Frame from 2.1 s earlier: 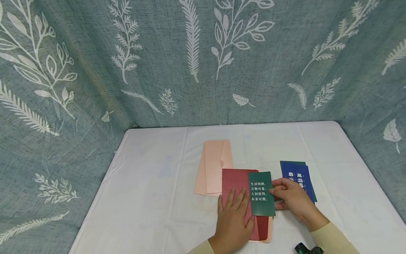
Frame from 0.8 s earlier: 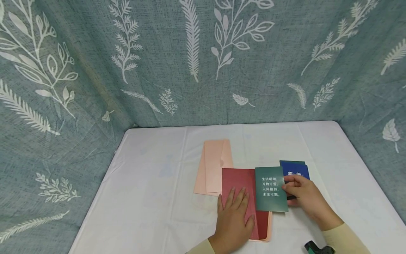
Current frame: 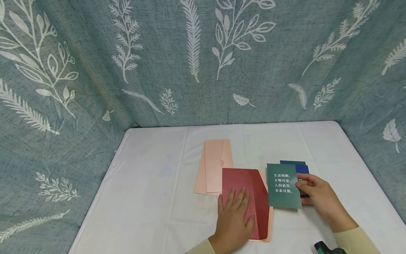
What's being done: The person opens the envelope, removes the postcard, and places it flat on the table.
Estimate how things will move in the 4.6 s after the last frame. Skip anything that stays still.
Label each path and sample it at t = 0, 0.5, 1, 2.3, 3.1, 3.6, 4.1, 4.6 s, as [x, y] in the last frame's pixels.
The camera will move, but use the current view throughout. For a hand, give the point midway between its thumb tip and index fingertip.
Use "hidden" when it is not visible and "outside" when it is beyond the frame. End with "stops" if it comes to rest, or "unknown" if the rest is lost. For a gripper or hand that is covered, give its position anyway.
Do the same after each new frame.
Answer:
green postcard with white text: [283, 186] [291, 184] [296, 184] stops
right hand: [285, 177] [293, 175] [298, 175] [297, 174] [258, 188] [243, 198] [243, 202] [244, 203]

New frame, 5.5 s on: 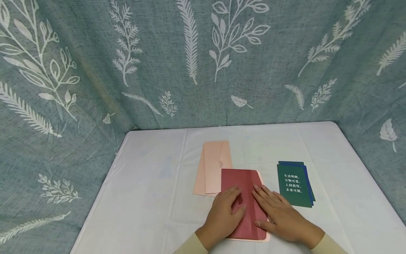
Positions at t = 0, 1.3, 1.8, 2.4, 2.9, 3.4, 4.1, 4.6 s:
dark red envelope: [244, 203] [243, 195] stops
pale pink envelope: [217, 167] [217, 167] [217, 167] [218, 166] [219, 165] [219, 165] [218, 165] [210, 162]
left hand: [234, 195] [190, 168] [185, 168] [189, 167] [198, 166] [202, 172] [201, 172] [194, 170]

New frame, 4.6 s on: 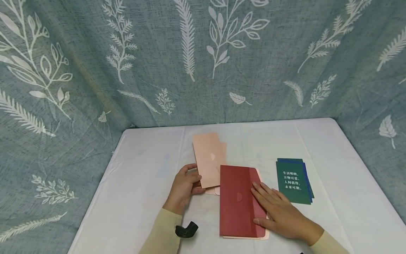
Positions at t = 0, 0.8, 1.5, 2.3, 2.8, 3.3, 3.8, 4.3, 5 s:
pale pink envelope: [209, 160] [199, 156] [195, 153] [216, 168] [228, 180] [235, 194] [236, 196] stops
left hand: [192, 169] [183, 167] [179, 165] [195, 178] [206, 190] [214, 200] [216, 204] [211, 192] [222, 198]

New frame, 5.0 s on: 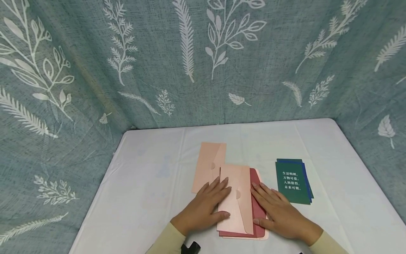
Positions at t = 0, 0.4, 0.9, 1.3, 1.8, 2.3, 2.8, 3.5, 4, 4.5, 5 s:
right hand: [241, 201] [242, 201] [241, 198] [240, 196] [234, 195] [231, 197] stops

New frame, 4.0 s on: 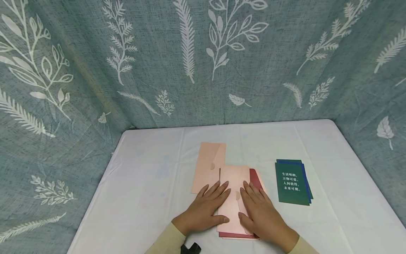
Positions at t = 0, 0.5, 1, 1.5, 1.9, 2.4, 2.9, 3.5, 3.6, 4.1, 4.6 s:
right hand: [231, 198] [231, 198] [231, 198] [232, 197] [232, 198] [234, 196] [234, 197] [238, 197] [239, 197] [243, 195] [247, 195]

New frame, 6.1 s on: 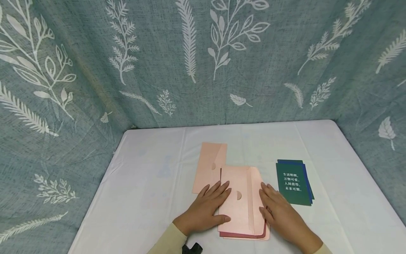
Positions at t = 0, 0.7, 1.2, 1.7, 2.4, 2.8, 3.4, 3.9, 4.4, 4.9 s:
left hand: [223, 200] [227, 198] [233, 198] [234, 197] stops

